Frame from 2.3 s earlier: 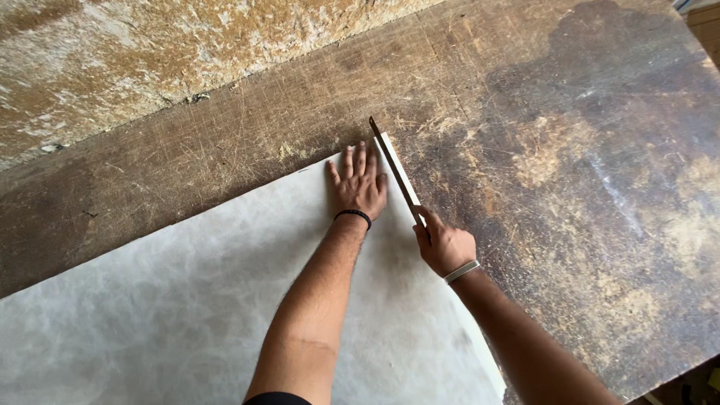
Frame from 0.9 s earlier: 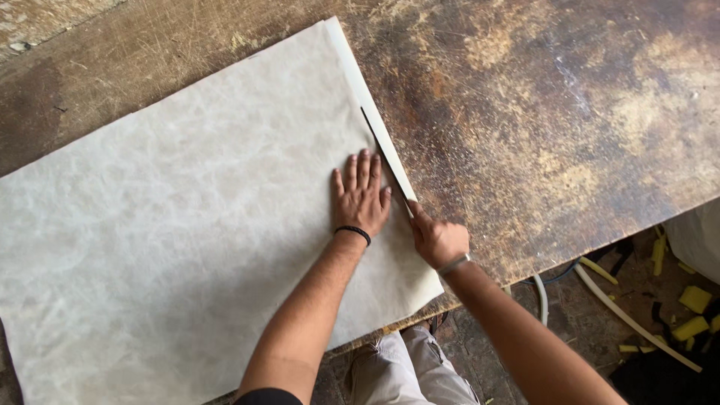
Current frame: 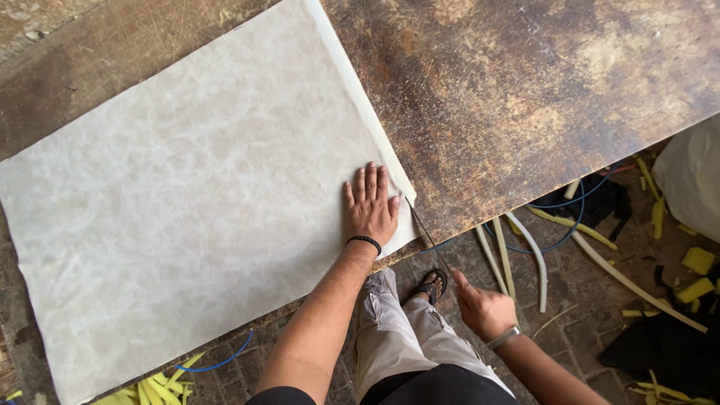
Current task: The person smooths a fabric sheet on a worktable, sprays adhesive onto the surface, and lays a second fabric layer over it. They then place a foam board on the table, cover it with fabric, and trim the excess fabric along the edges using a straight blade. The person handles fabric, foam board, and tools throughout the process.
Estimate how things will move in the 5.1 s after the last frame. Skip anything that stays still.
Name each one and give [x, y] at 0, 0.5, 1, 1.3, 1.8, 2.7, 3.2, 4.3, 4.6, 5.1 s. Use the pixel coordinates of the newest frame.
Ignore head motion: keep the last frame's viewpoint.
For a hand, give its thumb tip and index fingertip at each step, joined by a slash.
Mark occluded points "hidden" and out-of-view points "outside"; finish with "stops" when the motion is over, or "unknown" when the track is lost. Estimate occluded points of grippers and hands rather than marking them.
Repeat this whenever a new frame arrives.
long thin cutting blade: [431, 240] [428, 212] [322, 27] [299, 10] [374, 153] [462, 214] [475, 217] [490, 185] [514, 234] [517, 187]
marbled light grey fabric sheet: [202, 197] [202, 197] [202, 197] [202, 197] [202, 197] [199, 191] [199, 192] [193, 190] [191, 181] [194, 195]
long white foam strip: [362, 104] [362, 104] [362, 104] [362, 104] [362, 104] [362, 104] [362, 104] [423, 143] [455, 168] [445, 136]
left hand: [396, 196]/[381, 165] [391, 195]/[375, 162] [311, 49]/[298, 20] [306, 31]/[294, 6] [303, 28]/[287, 2] [386, 239]/[379, 237] [380, 232]/[370, 231] [386, 247]/[383, 235] [333, 204]/[329, 204] [338, 229]/[305, 203]
right hand: [457, 290]/[453, 267] [453, 259]/[453, 235] [340, 84]/[340, 66] [323, 59]/[319, 39] [392, 202]/[389, 176] [479, 274]/[482, 251] [493, 276]/[500, 272] [474, 234]/[484, 229] [490, 283]/[493, 276] [498, 239]/[497, 237]

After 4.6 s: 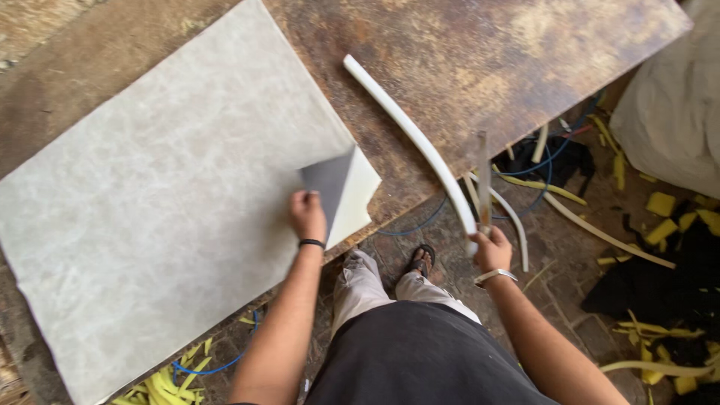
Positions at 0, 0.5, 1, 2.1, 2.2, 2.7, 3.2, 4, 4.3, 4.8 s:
long thin cutting blade: [484, 186] [475, 138] [416, 189] [377, 225] [380, 227] [377, 229] [419, 228] [420, 156] [405, 161] [403, 163]
marbled light grey fabric sheet: [174, 197] [192, 212] [186, 210] [310, 104] stops
long white foam strip: [421, 141] [408, 112] [418, 100] stops
left hand: [315, 193]/[311, 194] [324, 213]/[288, 194] [308, 209]/[307, 202] [359, 218]/[355, 200] [358, 219]/[355, 199] [355, 218]/[353, 197] [355, 213]/[352, 197] [374, 207]/[373, 211] [381, 203]/[384, 208] [379, 188]/[378, 200]
right hand: [473, 235]/[474, 229] [469, 189]/[468, 188] [438, 237]/[438, 235] [401, 270]/[399, 254] [404, 271]/[401, 256] [404, 270]/[401, 257] [453, 253]/[451, 247] [439, 147]/[435, 147] [439, 135]/[431, 137] [435, 138]/[425, 139]

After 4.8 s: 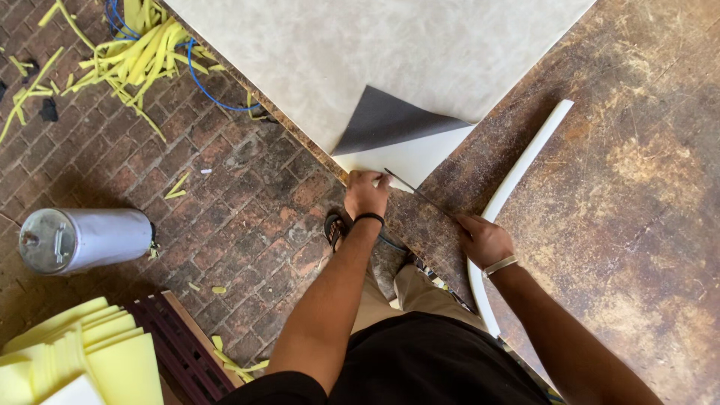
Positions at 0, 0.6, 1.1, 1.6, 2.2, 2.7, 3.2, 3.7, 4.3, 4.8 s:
long thin cutting blade: [425, 198] [431, 197] [428, 197] [473, 217] [398, 129] [396, 130] [400, 119] [457, 153] [449, 233] [394, 376]
small white foam offcut: hidden hidden hidden hidden [403, 195] [393, 200] [359, 230] hidden hidden hidden
left hand: [392, 178]/[382, 180] [392, 182]/[386, 184] [392, 183]/[389, 185] [391, 183]/[388, 182] [392, 194]/[397, 191] [391, 196]/[393, 196] [351, 226]/[353, 209] [378, 187]/[381, 183] [368, 206]/[371, 202] [378, 271]/[372, 281]
right hand: [457, 226]/[457, 217] [462, 224]/[461, 215] [471, 228]/[468, 219] [494, 245]/[494, 247] [413, 167]/[418, 156] [414, 170]/[416, 159] [415, 164]/[420, 156] [435, 188]/[434, 191] [414, 245]/[418, 246] [360, 345]/[362, 341]

